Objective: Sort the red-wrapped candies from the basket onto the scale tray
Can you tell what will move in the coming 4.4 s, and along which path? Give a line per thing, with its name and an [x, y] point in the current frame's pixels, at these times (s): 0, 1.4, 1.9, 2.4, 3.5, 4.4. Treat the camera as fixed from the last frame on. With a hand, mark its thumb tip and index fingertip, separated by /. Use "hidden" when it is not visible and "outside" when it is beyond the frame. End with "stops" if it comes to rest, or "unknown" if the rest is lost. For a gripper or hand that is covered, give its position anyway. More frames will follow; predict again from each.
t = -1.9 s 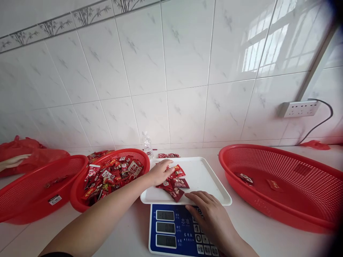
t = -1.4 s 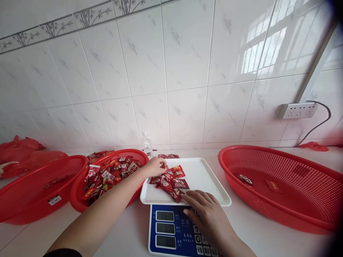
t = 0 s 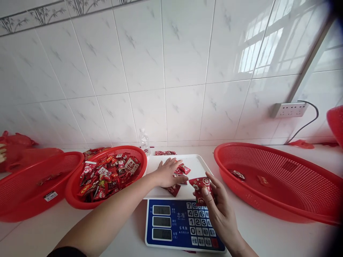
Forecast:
red candy packet with white logo: [200, 185] [198, 185] [196, 186] [197, 188] [198, 187] [193, 188]
bunch of dark red candy packets: [174, 188] [173, 186] [172, 186] [174, 184] [182, 182] [182, 182]
bunch of small red candies: [181, 170] [179, 172] [170, 174] [177, 173] [176, 169] [167, 170]
left hand: [188, 179]/[184, 162] [187, 172]/[185, 169] [174, 166]/[176, 166] [183, 190]/[179, 171] [168, 162]/[169, 164] [170, 187]/[172, 178]
right hand: [204, 188]/[204, 173] [202, 188]/[202, 173] [200, 190]/[199, 175] [199, 193]/[198, 177] [198, 190]/[196, 176] [195, 194]/[194, 177]

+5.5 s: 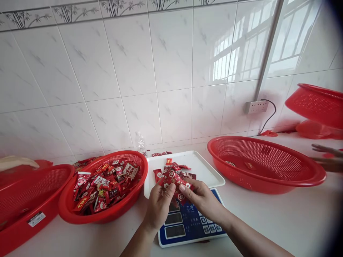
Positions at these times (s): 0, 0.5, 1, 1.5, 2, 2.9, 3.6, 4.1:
red candy packet with white logo: [171, 178] [175, 185] [141, 172] stops
bunch of dark red candy packets: [188, 176] [188, 176] [180, 175] [178, 177] [179, 179] [175, 169] [232, 141] hidden
left hand: [174, 183]/[180, 182] [177, 187]/[180, 188] [143, 168]/[144, 170] [142, 167]/[145, 170] [141, 168]/[144, 170] [144, 169]/[146, 173] [145, 170]/[147, 174] [145, 170]/[147, 175]
right hand: [178, 186]/[179, 199] [187, 193]/[184, 198] [187, 177]/[183, 175] [183, 184]/[179, 178] [185, 183]/[180, 178] [171, 176]/[171, 165] [225, 143]/[227, 144] unknown

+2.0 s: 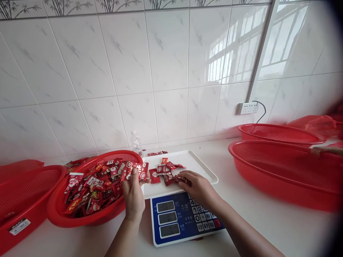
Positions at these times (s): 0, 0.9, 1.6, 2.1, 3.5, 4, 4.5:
red candy packet with white logo: [136, 171] [137, 172] [138, 172] [137, 172] [140, 172] [151, 174] [159, 174]
bunch of dark red candy packets: [174, 178] [170, 168] [225, 140] hidden hidden hidden hidden
left hand: [136, 168]/[139, 170] [139, 169]/[141, 172] [140, 169]/[142, 174] [139, 170]/[142, 175] [140, 170]/[143, 178] [155, 177]/[157, 172] [160, 180]/[155, 168]
right hand: [180, 182]/[175, 178] [166, 176]/[166, 165] [218, 142]/[221, 143] unknown

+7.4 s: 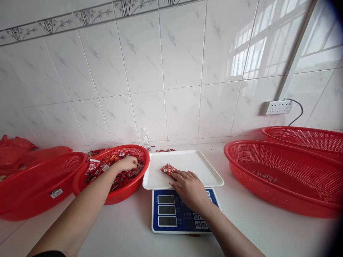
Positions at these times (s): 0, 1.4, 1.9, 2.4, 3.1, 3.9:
red candy packet with white logo: [168, 170] [176, 167] [176, 167] [177, 167] [180, 168] hidden
orange-red candy packet: hidden hidden hidden [146, 161] [158, 165] [156, 179]
left hand: [137, 169]/[137, 167] [134, 177]/[136, 165] [131, 178]/[132, 173] [151, 157]/[149, 155] [157, 154]/[155, 152] [149, 175]/[147, 171]
right hand: [172, 181]/[169, 174] [177, 175]/[176, 173] stops

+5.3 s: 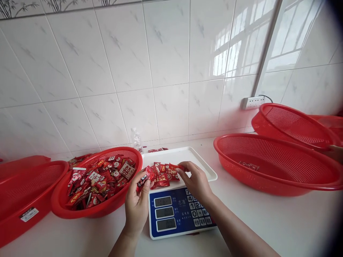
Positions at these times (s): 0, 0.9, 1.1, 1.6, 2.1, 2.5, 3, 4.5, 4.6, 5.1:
handful of red candy packets: [162, 176] [162, 176] [162, 176] [162, 176] [162, 176] [162, 176] [162, 176] [167, 175] [169, 174] [161, 161]
red and black candy packet: [145, 178] [146, 182] [159, 192] [159, 192] [160, 192] [159, 194] [162, 190] [181, 164] [183, 164] [184, 165]
left hand: [148, 182]/[145, 173] [152, 185]/[150, 176] [161, 194]/[164, 185] [161, 194]/[165, 187] [161, 194]/[165, 186] [157, 199]/[156, 182] [161, 198]/[155, 177] [172, 183]/[166, 166] [180, 183]/[171, 163] [165, 158]/[164, 160]
right hand: [178, 167]/[178, 168] [178, 169]/[172, 165] [177, 172]/[172, 170] [171, 177]/[169, 178] [173, 174]/[175, 177] [167, 204]/[167, 197] [168, 198]/[171, 198] [182, 165]/[181, 173] [183, 165]/[181, 172] [185, 163]/[181, 173]

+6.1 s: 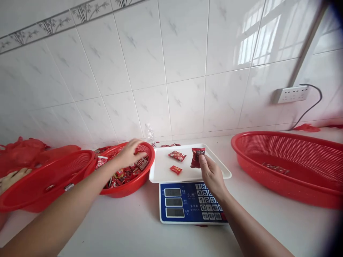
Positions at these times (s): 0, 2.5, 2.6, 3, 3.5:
red and black candy packet: [198, 157] [180, 174] stops
handful of red and white candies: hidden [140, 164] [139, 166] [139, 159] [140, 150]
left hand: [143, 152]/[143, 142] [144, 174]/[142, 174] [143, 174]/[141, 175] unknown
right hand: [200, 153]/[192, 161] [185, 166]/[184, 164] stops

